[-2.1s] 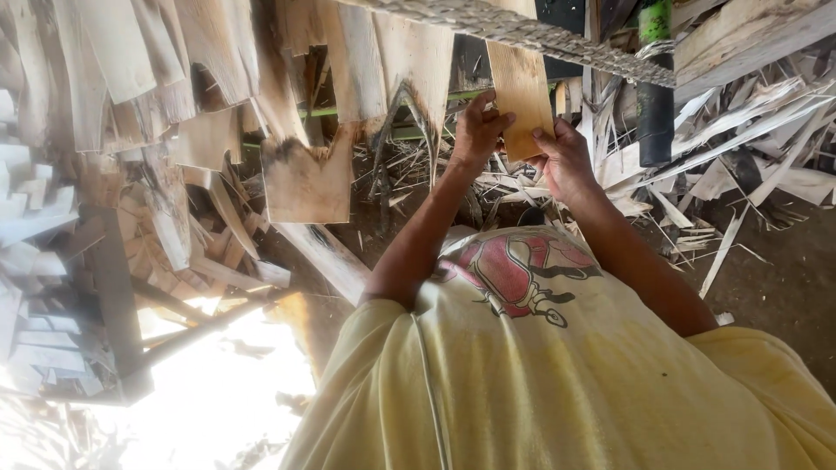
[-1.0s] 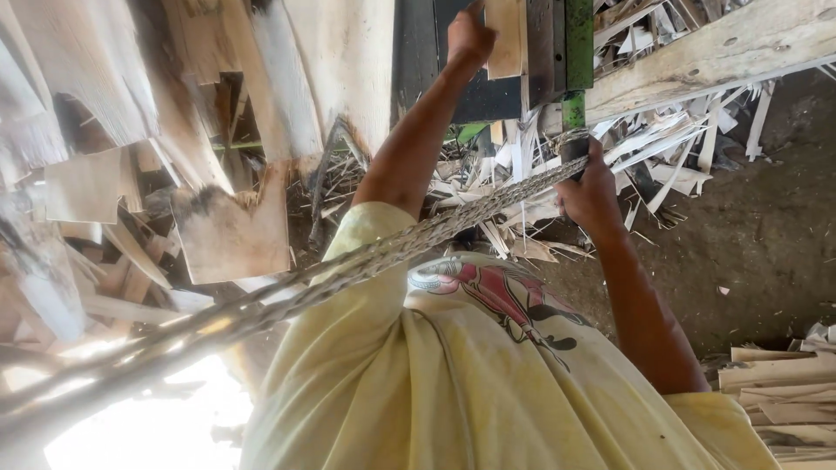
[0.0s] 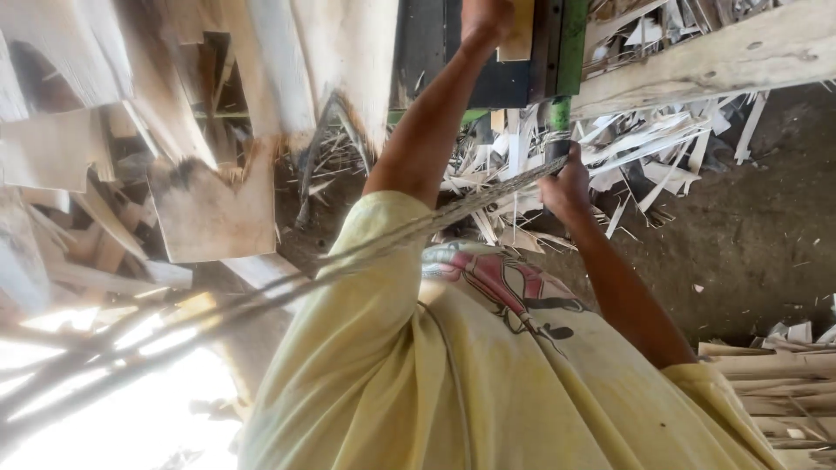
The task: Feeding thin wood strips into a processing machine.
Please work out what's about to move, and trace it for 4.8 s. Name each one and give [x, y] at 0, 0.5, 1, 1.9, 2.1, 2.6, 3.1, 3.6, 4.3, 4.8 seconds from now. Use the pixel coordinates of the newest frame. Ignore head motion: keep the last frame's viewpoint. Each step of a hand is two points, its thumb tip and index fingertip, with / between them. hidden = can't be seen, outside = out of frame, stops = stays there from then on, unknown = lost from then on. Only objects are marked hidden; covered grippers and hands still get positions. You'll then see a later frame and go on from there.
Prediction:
light tan wood strip: [517, 26] [444, 34] [313, 25] outside stops
green cutter lever with black grip: [559, 111] [575, 89] hidden hidden hidden hidden hidden hidden hidden hidden
large forked veneer sheet: [346, 50] [346, 50] [346, 50] [346, 50] [346, 50] [393, 47] [419, 2] outside [370, 33] outside
braided rope: [353, 258] [295, 126] hidden hidden hidden hidden hidden hidden hidden hidden
left hand: outside [434, 92]/[430, 74] [329, 129]/[323, 109] [190, 196]/[193, 177] [250, 195]/[269, 185] [252, 219]/[275, 201] [280, 217]/[286, 214] [290, 201]/[301, 201] [204, 140]/[264, 97] [170, 130]/[181, 114]
right hand: [538, 174]/[557, 144] [555, 149]/[558, 137] [380, 168]/[375, 153] [315, 191]/[321, 165] [386, 181]/[408, 155] [451, 138]/[459, 139] [419, 97]/[427, 89] [408, 51]/[417, 88] outside [307, 94]/[325, 51]

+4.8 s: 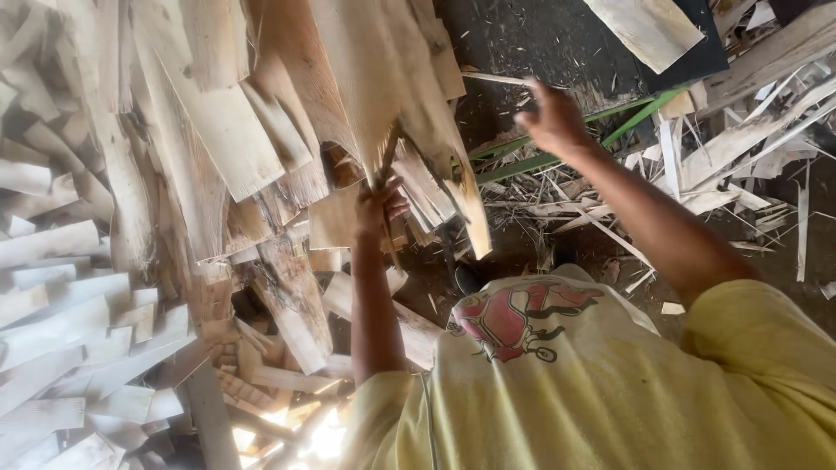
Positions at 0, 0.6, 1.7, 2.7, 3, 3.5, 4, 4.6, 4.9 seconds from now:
green cutter lever with black grip: hidden outside outside outside outside outside [762, 81] [723, 112] [738, 101]
large forked veneer sheet: [376, 65] [384, 56] [406, 5] [417, 46] stops
two-tone tan and white wood strip: [643, 23] outside [822, 57] outside outside outside outside outside outside
braided rope: hidden [563, 210] [563, 210] [563, 210] [563, 210] [563, 210] [671, 266] [595, 268] [624, 262]
left hand: [391, 182]/[395, 171] [434, 175]/[403, 160] [467, 151]/[424, 136] [592, 138]/[580, 134] [624, 198]/[619, 196] [512, 91]/[517, 105] [517, 39]/[518, 45] [511, 47]/[515, 53] [518, 67]/[505, 46]
right hand: [518, 115]/[529, 77] [599, 50]/[622, 14] [705, 197]/[696, 193] [716, 190]/[695, 189] [703, 165]/[681, 168] [822, 83]/[743, 98] [738, 150]/[753, 132] [707, 170]/[717, 155] [719, 161]/[729, 150]

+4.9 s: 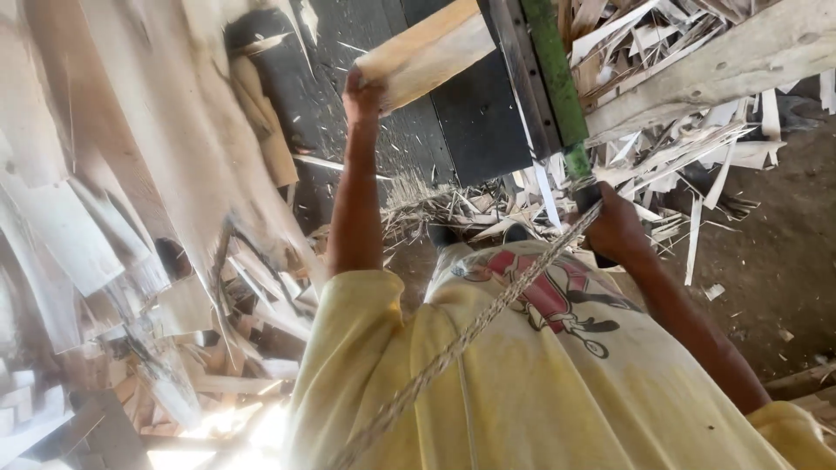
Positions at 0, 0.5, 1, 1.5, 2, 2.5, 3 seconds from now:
green cutter lever with black grip: [576, 161] [581, 145] [583, 148] [573, 150] [593, 152] [557, 163] [584, 97]
two-tone tan and white wood strip: [426, 55] [442, 58] [475, 70] [466, 57] [478, 72] [435, 95] [385, 108]
braided rope: [477, 326] [448, 334] [454, 339] [439, 339] [533, 361] [409, 375] [296, 206]
left hand: [379, 85]/[362, 59] [398, 88]/[387, 75] [442, 100]/[437, 107] [466, 91]/[459, 90] [464, 85]/[454, 83] [435, 119]/[430, 115] [404, 182]/[402, 169]
right hand: [572, 212]/[584, 196] [568, 206]/[590, 190] [567, 210]/[585, 192] [574, 210]/[582, 184] [586, 220]/[604, 195] [550, 216]/[568, 194] [532, 196]/[516, 190]

